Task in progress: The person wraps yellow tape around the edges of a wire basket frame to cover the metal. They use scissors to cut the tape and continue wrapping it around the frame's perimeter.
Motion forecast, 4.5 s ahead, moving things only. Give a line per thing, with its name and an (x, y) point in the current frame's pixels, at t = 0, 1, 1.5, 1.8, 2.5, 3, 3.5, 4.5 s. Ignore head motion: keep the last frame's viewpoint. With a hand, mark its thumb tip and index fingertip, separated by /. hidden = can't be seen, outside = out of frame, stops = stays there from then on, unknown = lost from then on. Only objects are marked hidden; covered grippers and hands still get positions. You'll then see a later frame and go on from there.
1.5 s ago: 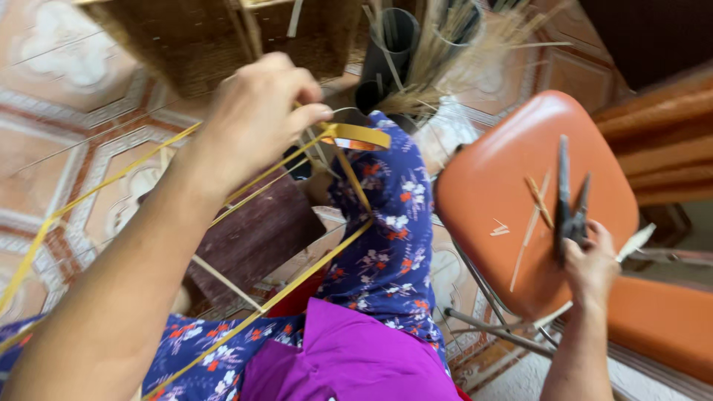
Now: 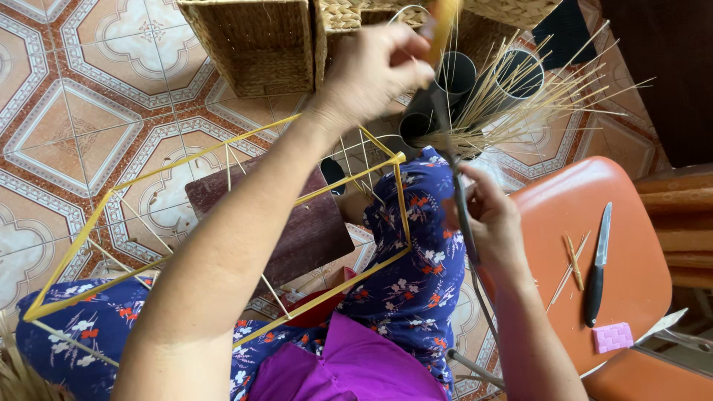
roll of yellow tape: (442, 25) (17, 26) outside (17, 87) (204, 289) (135, 350) (125, 397) (335, 319)
large black-handled scissors: (457, 184) (423, 83) (426, 221) (432, 248) (457, 149) (320, 109) (309, 112) (427, 291)
wire basket frame with yellow tape: (228, 239) (216, 161) (267, 141) (301, 212) (286, 224) (264, 268) (266, 263) (276, 255)
left hand: (427, 72)/(427, 55) (8, 33)/(8, 33) outside (82, 121)/(84, 117) (232, 327)/(241, 317) (172, 381)/(170, 368) outside (223, 333)/(216, 339)
right hand: (440, 203)/(451, 165) (373, 111)/(404, 57) (422, 217)/(407, 207) (434, 245)/(416, 238) (418, 130)/(439, 129) (329, 135)/(311, 121) (323, 107)/(312, 96) (374, 324)/(374, 282)

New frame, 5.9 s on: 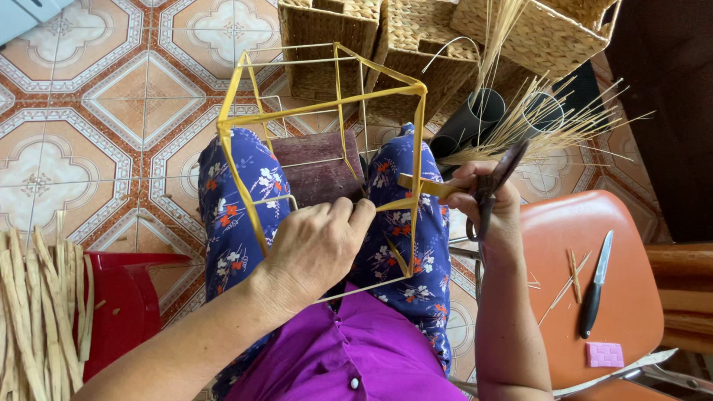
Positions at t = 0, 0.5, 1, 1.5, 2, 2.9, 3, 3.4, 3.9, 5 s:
roll of yellow tape: (432, 189) (446, 193) (462, 206) (472, 209) (570, 104) (155, 170) (186, 205) (361, 297) (360, 259) (458, 202)
large black-handled scissors: (496, 184) (515, 189) (522, 218) (440, 284) (455, 252) (474, 51) (487, 79) (464, 280) (450, 242) (529, 197)
wire basket frame with yellow tape: (329, 167) (312, 164) (310, 165) (310, 165) (310, 165) (345, 93) (331, 104) (314, 109) (311, 117) (325, 116)
left hand: (351, 219)/(360, 206) (394, 211)/(390, 205) (443, 196)/(440, 190) (446, 190)/(446, 185) (521, 132)/(533, 120) (183, 243)/(168, 220) (193, 274)/(185, 253) (297, 308)/(296, 279) (264, 231)/(246, 229) (290, 246)/(294, 227)
right hand: (450, 199)/(463, 174) (464, 201)/(482, 174) (475, 218)/(514, 189) (418, 306)/(418, 282) (424, 252)/(435, 239) (431, 68)/(441, 58) (453, 77)/(462, 68) (413, 306)/(409, 259) (398, 271)/(396, 227) (477, 220)/(491, 180)

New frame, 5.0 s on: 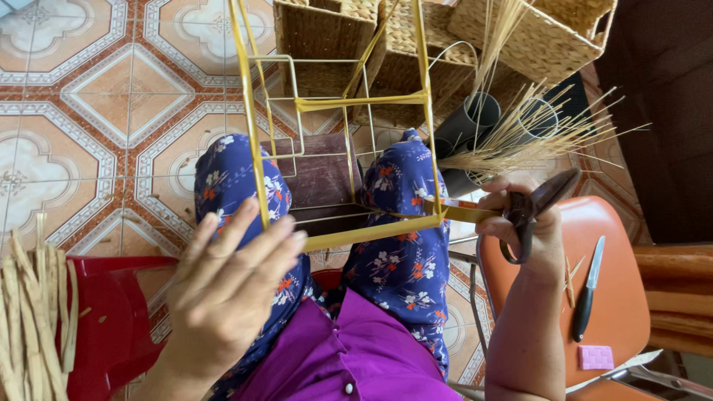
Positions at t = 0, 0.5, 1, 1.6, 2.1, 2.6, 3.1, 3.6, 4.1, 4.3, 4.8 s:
roll of yellow tape: (461, 209) (444, 208) (462, 216) (475, 204) (477, 215) (463, 5) (201, 172) (221, 135) (225, 134) (230, 148) (223, 259)
large black-handled scissors: (533, 206) (515, 200) (531, 212) (518, 275) (438, 281) (484, 253) (421, 211) (445, 50) (405, 82) (405, 91) (454, 137)
wire basket frame with yellow tape: (334, 123) (333, 118) (328, 120) (317, 113) (317, 113) (329, 117) (348, 93) (339, 118) (323, 126) (323, 128) (308, 133)
left hand: (296, 256)/(301, 237) (376, 249)/(392, 215) (436, 229)/(407, 216) (453, 203)/(453, 189) (441, 212)/(460, 205) (443, 61)/(452, 19) (223, 208)/(220, 195) (237, 158)/(236, 144) (247, 145)/(249, 138) (251, 166)/(249, 156) (226, 310)/(237, 283)
right hand: (479, 227)/(494, 188) (471, 216)/(481, 182) (481, 225)/(494, 190) (477, 299)/(486, 263) (421, 303)/(415, 286) (440, 235)/(463, 228) (392, 205)/(400, 186) (404, 65)/(405, 48) (379, 91)/(385, 71) (379, 107)/(388, 80) (417, 160)/(425, 143)

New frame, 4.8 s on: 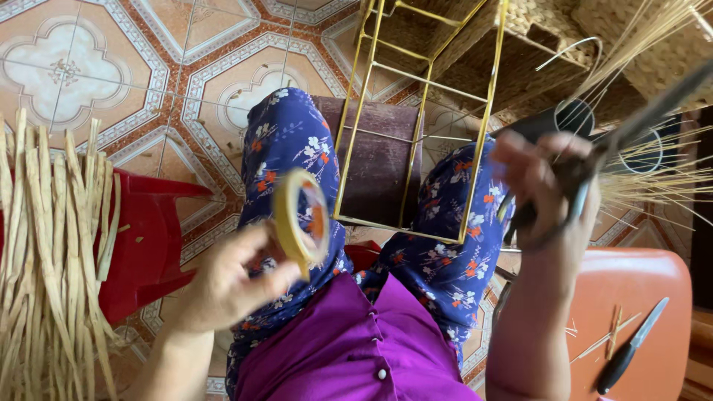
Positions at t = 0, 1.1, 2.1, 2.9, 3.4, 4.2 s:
roll of yellow tape: (302, 221) (416, 253) (410, 246) (511, 255) (501, 235) (497, 236)
large black-handled scissors: (596, 162) (502, 235) (471, 241) (540, 277) (500, 256) (499, 268)
wire basket frame with yellow tape: (418, 106) (418, 106) (418, 113) (426, 129) (429, 124) (420, 119)
left hand: (294, 275)/(309, 250) (359, 245)/(375, 245) (338, 205)/(335, 201) (348, 212)/(353, 212) (378, 215)/(380, 213) (463, 239)/(448, 229)
right hand: (539, 174)/(550, 157) (478, 254)/(463, 236) (427, 253)/(430, 230) (513, 280)/(534, 252) (484, 258)/(507, 231) (475, 261)/(508, 243)

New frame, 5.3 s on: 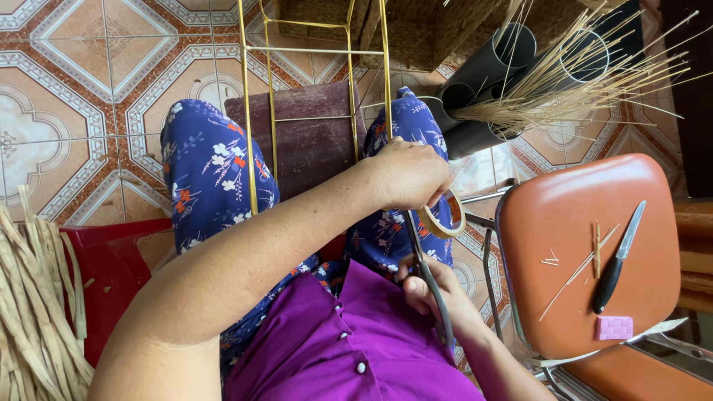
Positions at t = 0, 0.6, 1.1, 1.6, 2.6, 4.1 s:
roll of yellow tape: (442, 213) (280, 41) (94, 170) (109, 202) (403, 243) (443, 172)
large black-handled scissors: (429, 281) (403, 209) (461, 98) outside (510, 226) (522, 164)
wire basket frame with yellow tape: (315, 100) (327, 95) (316, 94) (345, 118) (336, 147) (324, 141)
left hand: (424, 203)/(428, 204) (276, 115)/(281, 99) (127, 231)/(119, 215) (137, 264)/(128, 247) (275, 226)/(266, 209) (330, 223)/(344, 192)
right hand: (408, 283)/(402, 280) (391, 212)/(406, 205) (404, 133)/(420, 114) (494, 39)/(477, 35) (473, 266)/(452, 219) (469, 180)/(484, 141)

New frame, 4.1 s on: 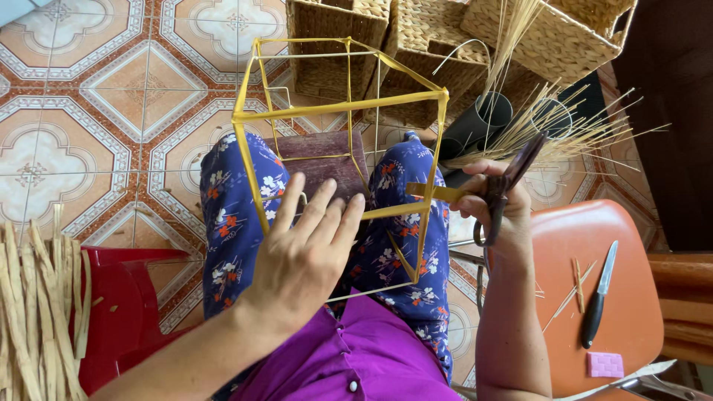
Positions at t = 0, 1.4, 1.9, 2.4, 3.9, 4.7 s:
roll of yellow tape: (438, 194) (486, 192) (490, 203) (471, 21) (372, 305) (396, 288)
large black-handled scissors: (504, 187) (526, 256) (448, 279) (488, 226) (449, 301) (459, 271)
wire basket frame with yellow tape: (340, 162) (320, 163) (320, 163) (329, 169) (350, 135) (356, 137)
left hand: (344, 224)/(358, 197) (458, 190)/(462, 191) (457, 196)/(464, 186) (446, 71)/(450, 36) (259, 287)/(246, 270) (280, 267)/(274, 247)
right hand: (460, 201)/(472, 169) (467, 255)/(493, 237) (427, 290)/(420, 275) (449, 218)/(469, 205) (409, 328)/(400, 290) (436, 305)/(415, 266)

